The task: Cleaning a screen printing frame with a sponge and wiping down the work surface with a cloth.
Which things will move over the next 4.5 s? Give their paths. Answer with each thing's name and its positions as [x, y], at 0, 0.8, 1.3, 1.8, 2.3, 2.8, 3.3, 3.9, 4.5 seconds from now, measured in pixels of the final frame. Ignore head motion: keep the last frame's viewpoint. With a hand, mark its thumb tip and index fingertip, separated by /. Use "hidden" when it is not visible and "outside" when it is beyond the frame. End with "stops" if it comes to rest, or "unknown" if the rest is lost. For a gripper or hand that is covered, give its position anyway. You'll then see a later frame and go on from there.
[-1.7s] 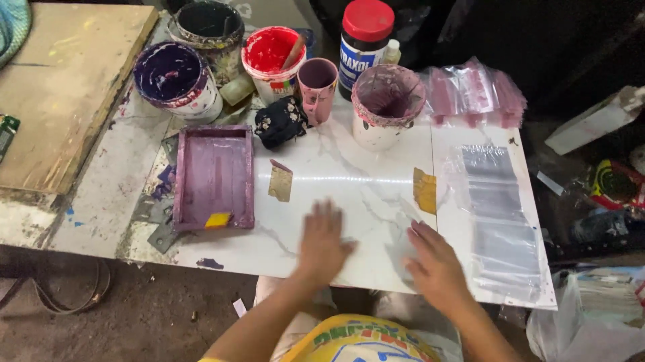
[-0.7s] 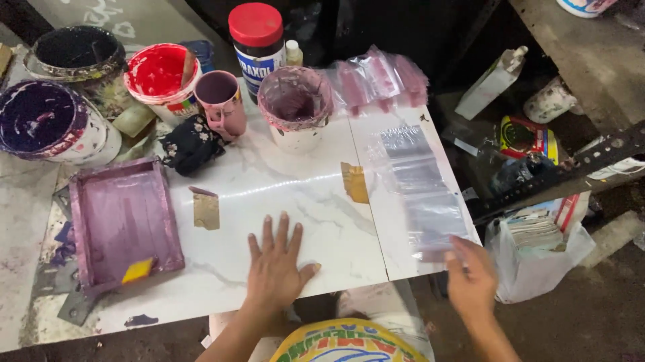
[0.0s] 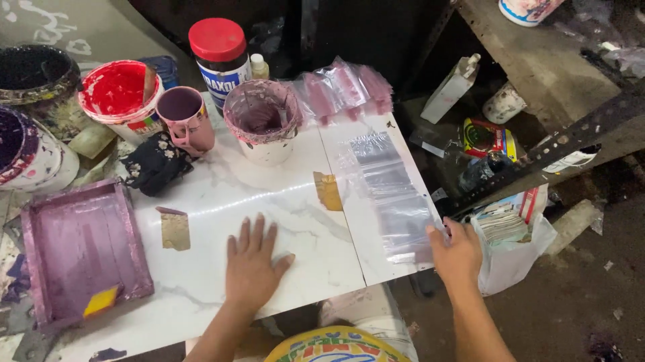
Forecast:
clear plastic bag: hidden [387, 198] [388, 201] [394, 200] [390, 213] [394, 253] [323, 251] [298, 255] [298, 269]
left hand: [291, 254]/[273, 223] [290, 252]/[269, 222] [290, 252]/[269, 222] [289, 254]/[269, 223] [349, 224]/[356, 224] [382, 223]/[385, 213] [292, 224]/[287, 224] [280, 252]/[277, 233] [281, 272]/[293, 252]
right hand: [432, 229]/[445, 219] [413, 223]/[416, 216] [422, 220]/[422, 219] [428, 209]/[435, 199] [434, 222]/[427, 210] [410, 292]/[408, 298] [366, 256]/[360, 238] [317, 228]/[315, 214] [303, 251]/[302, 214]

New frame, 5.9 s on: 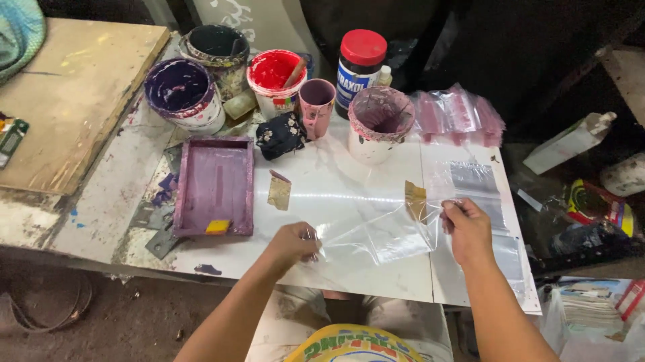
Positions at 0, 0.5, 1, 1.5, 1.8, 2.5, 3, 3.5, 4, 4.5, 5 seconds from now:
clear plastic bag: [377, 229] [358, 234] [357, 226] [357, 227] [357, 228] [352, 226] [350, 225] [356, 228] [355, 229] [354, 230] [359, 233]
left hand: [321, 247]/[318, 241] [293, 211]/[292, 214] [289, 206]/[286, 206] [289, 205]/[284, 204] [288, 205]/[284, 206] [296, 210]/[291, 214] [287, 210]/[285, 216] [382, 240]/[356, 203] [342, 234]/[314, 203] [297, 234]/[283, 214] [293, 236]/[282, 238]
right hand: [446, 205]/[444, 206] [431, 227]/[427, 232] [434, 226]/[431, 237] [434, 225]/[429, 236] [431, 227]/[427, 237] [426, 221]/[427, 188] [415, 209]/[422, 187] [418, 209]/[422, 186] [412, 210]/[419, 186] [419, 221]/[424, 189] [438, 224]/[449, 208]

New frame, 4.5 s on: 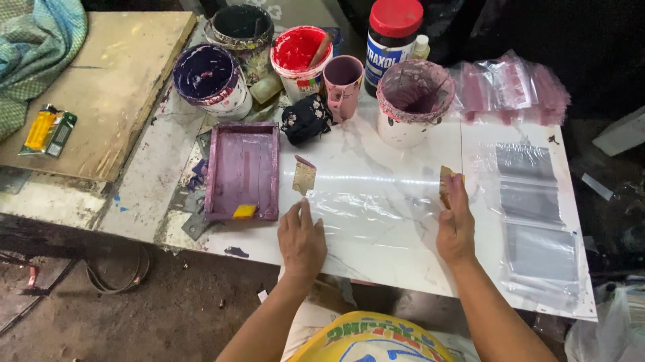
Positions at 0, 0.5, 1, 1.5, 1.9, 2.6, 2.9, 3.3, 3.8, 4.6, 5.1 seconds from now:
clear plastic bag: [377, 219] [383, 221] [385, 220] [378, 220] [377, 218] [384, 222] [379, 220] [366, 214] [362, 207] [370, 207] [375, 213]
left hand: [319, 220]/[305, 200] [316, 221]/[306, 223] [316, 207]/[306, 209] [311, 204]/[308, 209] [316, 205]/[314, 213] [306, 209]/[305, 212] [299, 201]/[301, 204] [289, 192]/[292, 192] [279, 179]/[279, 178] [309, 199]/[304, 188] [308, 199]/[314, 199]
right hand: [449, 212]/[458, 176] [473, 215]/[487, 197] [469, 211]/[472, 191] [454, 201]/[464, 178] [445, 200]/[461, 177] [475, 222]/[486, 205] [446, 245]/[452, 226] [437, 245]/[441, 227] [426, 238]/[433, 222] [431, 243]/[438, 224] [441, 246]/[447, 229]

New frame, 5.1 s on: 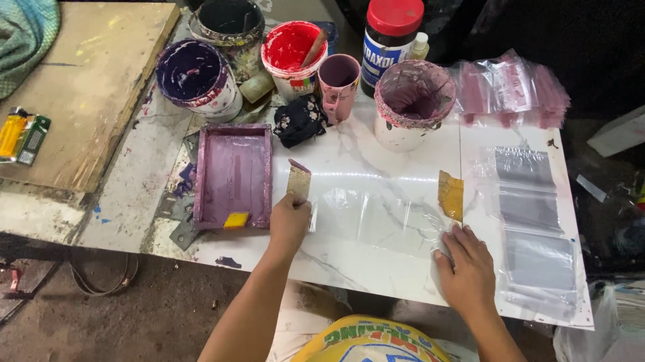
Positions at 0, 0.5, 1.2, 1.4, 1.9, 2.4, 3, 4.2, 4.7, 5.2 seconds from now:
clear plastic bag: [373, 221] [373, 222] [371, 225] [371, 223] [370, 218] [368, 213] [365, 208] [359, 209] stops
left hand: [303, 208]/[309, 206] [304, 199]/[300, 183] [302, 200]/[297, 191] [294, 181]/[311, 191] [319, 176]/[314, 181] [324, 173]/[315, 175] [298, 165]/[299, 174] [337, 237]/[318, 206] [374, 264]/[367, 224] [375, 265]/[365, 225]
right hand: [440, 254]/[446, 236] [440, 251]/[445, 235] [440, 253]/[445, 238] [440, 253]/[445, 237] [438, 253]/[444, 236] [438, 253]/[444, 236] [436, 252]/[441, 235] [431, 258]/[440, 234] [419, 265]/[426, 240] [419, 262]/[426, 237]

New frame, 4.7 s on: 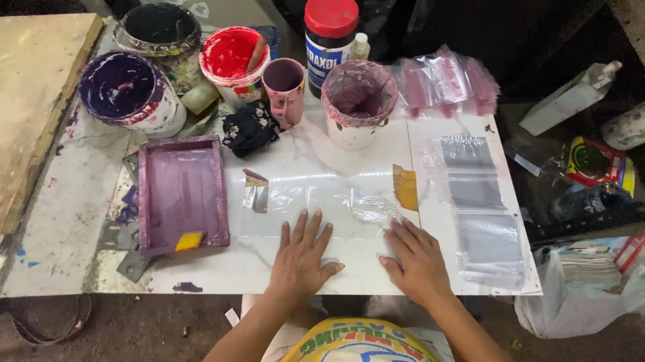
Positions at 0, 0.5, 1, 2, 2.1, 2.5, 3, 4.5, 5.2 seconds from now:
left hand: [340, 264]/[329, 225] [341, 265]/[328, 226] [369, 258]/[354, 217] [321, 232]/[290, 203] [321, 233]/[287, 202] [340, 248]/[325, 206] [295, 212]/[285, 189] [291, 216]/[268, 197] [304, 228]/[289, 210]
right hand: [384, 258]/[387, 233] [383, 255]/[387, 230] [384, 254]/[388, 230] [386, 252]/[390, 229] [387, 252]/[391, 229] [388, 254]/[389, 229] [373, 230]/[378, 208] stops

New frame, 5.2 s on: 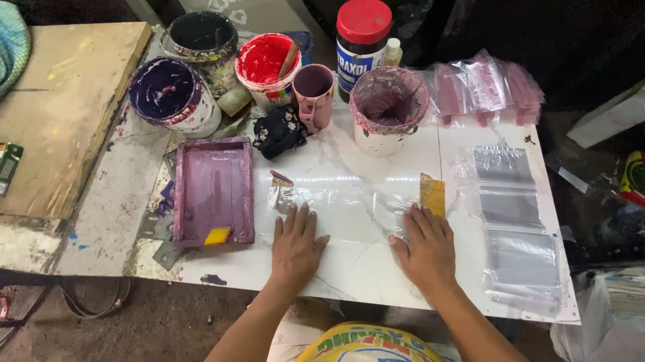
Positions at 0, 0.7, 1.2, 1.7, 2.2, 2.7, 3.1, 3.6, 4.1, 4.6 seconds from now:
left hand: [325, 232]/[311, 212] [336, 237]/[311, 206] [400, 237]/[394, 208] [402, 238]/[396, 208] [338, 218]/[324, 195] [339, 217]/[321, 194] [330, 215]/[308, 192] [333, 224]/[314, 191] [407, 237]/[404, 208] [407, 238]/[404, 209]
right hand: [392, 236]/[405, 217] [395, 233]/[406, 218] [403, 263]/[415, 239] [394, 276]/[407, 243] [394, 277]/[408, 243] [386, 209]/[392, 180] [395, 208]/[402, 177] [409, 243]/[428, 210] [387, 276]/[405, 243] [388, 276]/[406, 243]

